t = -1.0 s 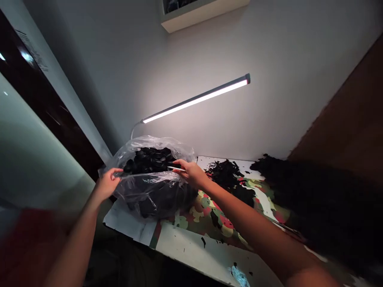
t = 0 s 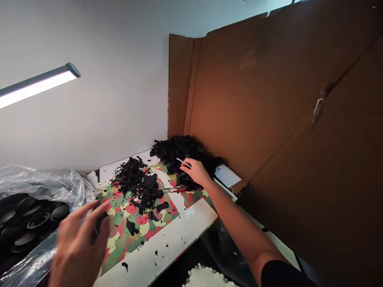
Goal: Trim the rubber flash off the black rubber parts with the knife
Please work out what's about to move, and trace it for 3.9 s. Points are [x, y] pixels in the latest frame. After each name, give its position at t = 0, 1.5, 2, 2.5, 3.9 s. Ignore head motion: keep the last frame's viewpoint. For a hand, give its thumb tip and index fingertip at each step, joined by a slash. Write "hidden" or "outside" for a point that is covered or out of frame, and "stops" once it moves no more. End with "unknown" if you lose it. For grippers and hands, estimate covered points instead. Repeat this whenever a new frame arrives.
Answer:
white-handled knife: [183, 162] [158, 207] [160, 188] [146, 208] [133, 237]
right hand: [179, 168]/[178, 169] [141, 201]/[138, 203] [150, 185]/[149, 188] [140, 196]/[137, 192] [136, 209]/[140, 216]

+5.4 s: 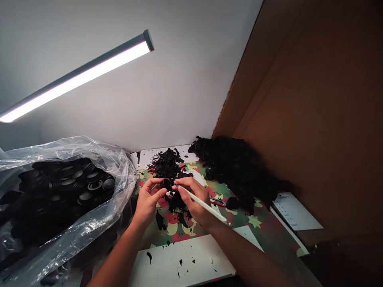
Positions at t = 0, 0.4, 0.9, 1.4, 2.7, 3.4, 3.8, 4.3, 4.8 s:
white-handled knife: [203, 205] [194, 210] [204, 191] [191, 204] [174, 212] [196, 171] [198, 177] [202, 207] [200, 207]
round black rubber cap: [168, 184] [167, 186] [168, 188] [168, 188] [165, 193] [184, 217] [167, 194] stops
left hand: [168, 188]/[162, 182] [168, 190]/[162, 182] [167, 193]/[163, 187] [163, 187]/[162, 184] [170, 194]/[168, 192] [179, 213]/[182, 216] [170, 196]/[168, 186] [171, 196]/[168, 194] [172, 197]/[168, 197]
right hand: [183, 187]/[177, 186] [173, 194]/[174, 199] [190, 175]/[186, 177] [181, 186]/[174, 186] [173, 193]/[166, 194] [181, 175]/[182, 181] [189, 174]/[184, 185] [175, 194]/[175, 196] [174, 196]/[173, 201]

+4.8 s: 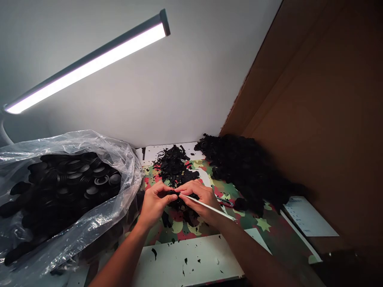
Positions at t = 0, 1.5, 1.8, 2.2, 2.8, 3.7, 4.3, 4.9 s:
white-handled knife: [208, 206] [213, 188] [210, 205] [209, 202] [209, 202] [216, 192] [216, 202] [211, 210]
right hand: [180, 194]/[179, 199] [188, 181]/[191, 187] [180, 197]/[182, 202] [181, 197]/[181, 203] [181, 197]/[181, 203] [189, 180]/[191, 184] [186, 192]/[187, 196] [181, 198]/[180, 201]

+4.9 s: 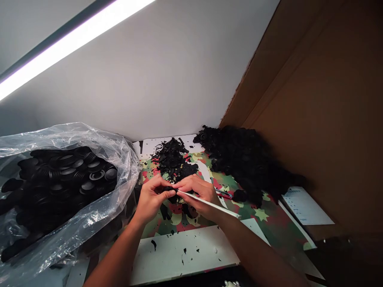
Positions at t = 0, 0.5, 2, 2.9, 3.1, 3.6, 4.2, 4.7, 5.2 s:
white-handled knife: [209, 204] [215, 188] [208, 185] [215, 187] [192, 173] [191, 182] [216, 178] [218, 185] [217, 182]
round black rubber cap: [172, 191] [172, 186] [174, 185] [168, 180] [174, 183] [174, 183] [169, 186] stops
small metal snips: [223, 194] [223, 194] [223, 194] [223, 194] [223, 194] [223, 194] [223, 194] [214, 190] [204, 183]
left hand: [177, 191]/[172, 191] [176, 190]/[172, 183] [178, 191]/[173, 185] [166, 183]/[165, 178] [179, 188]/[171, 181] [173, 187]/[169, 182] [165, 188]/[167, 176] [162, 187]/[166, 175] [169, 192]/[167, 178]
right hand: [179, 193]/[178, 196] [187, 175]/[185, 180] [189, 170]/[187, 173] [194, 169]/[188, 183] [185, 176]/[182, 188] [179, 183]/[177, 191] [201, 172]/[188, 177] [220, 195]/[222, 194] [207, 185]/[206, 188]

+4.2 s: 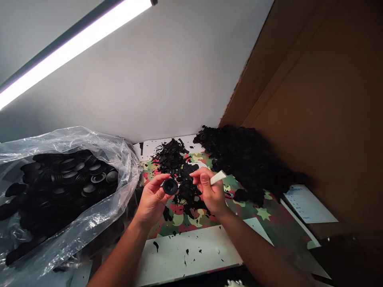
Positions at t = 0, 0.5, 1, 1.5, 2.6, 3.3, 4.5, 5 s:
white-handled knife: [216, 178] [219, 185] [217, 182] [193, 207] [186, 213] [187, 210] [186, 214] [190, 204]
small metal snips: [228, 195] [216, 190] [204, 184] [179, 197] [173, 198] [174, 198] [173, 201] [178, 199]
left hand: [165, 189]/[167, 177] [162, 188]/[166, 176] [170, 193]/[167, 179] [171, 197]/[167, 184] [170, 197]/[166, 183] [172, 198]/[166, 183] [178, 201]/[167, 189] [174, 201]/[167, 187]
right hand: [201, 172]/[189, 178] [221, 195]/[223, 194] [207, 185]/[206, 188] [183, 203]/[174, 198] [178, 202]/[170, 197] [179, 202]/[171, 197] [178, 204]/[172, 200] [183, 199]/[174, 198]

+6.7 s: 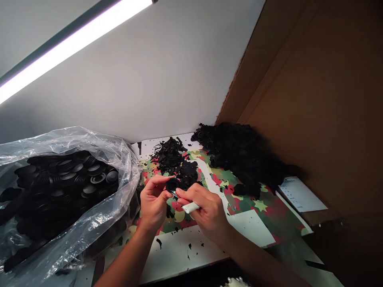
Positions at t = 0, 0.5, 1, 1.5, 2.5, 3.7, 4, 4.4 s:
white-handled knife: [191, 207] [190, 206] [190, 204] [204, 204] [189, 213] [199, 207] [196, 210] [192, 212]
small metal snips: [177, 195] [175, 195] [177, 193] [186, 194] [179, 195] stops
right hand: [181, 199]/[172, 191] [180, 198]/[170, 193] [182, 195]/[173, 191] [191, 195]/[180, 189] [183, 196]/[175, 191] [187, 199]/[179, 191] [185, 199]/[178, 194] [184, 197]/[176, 192]

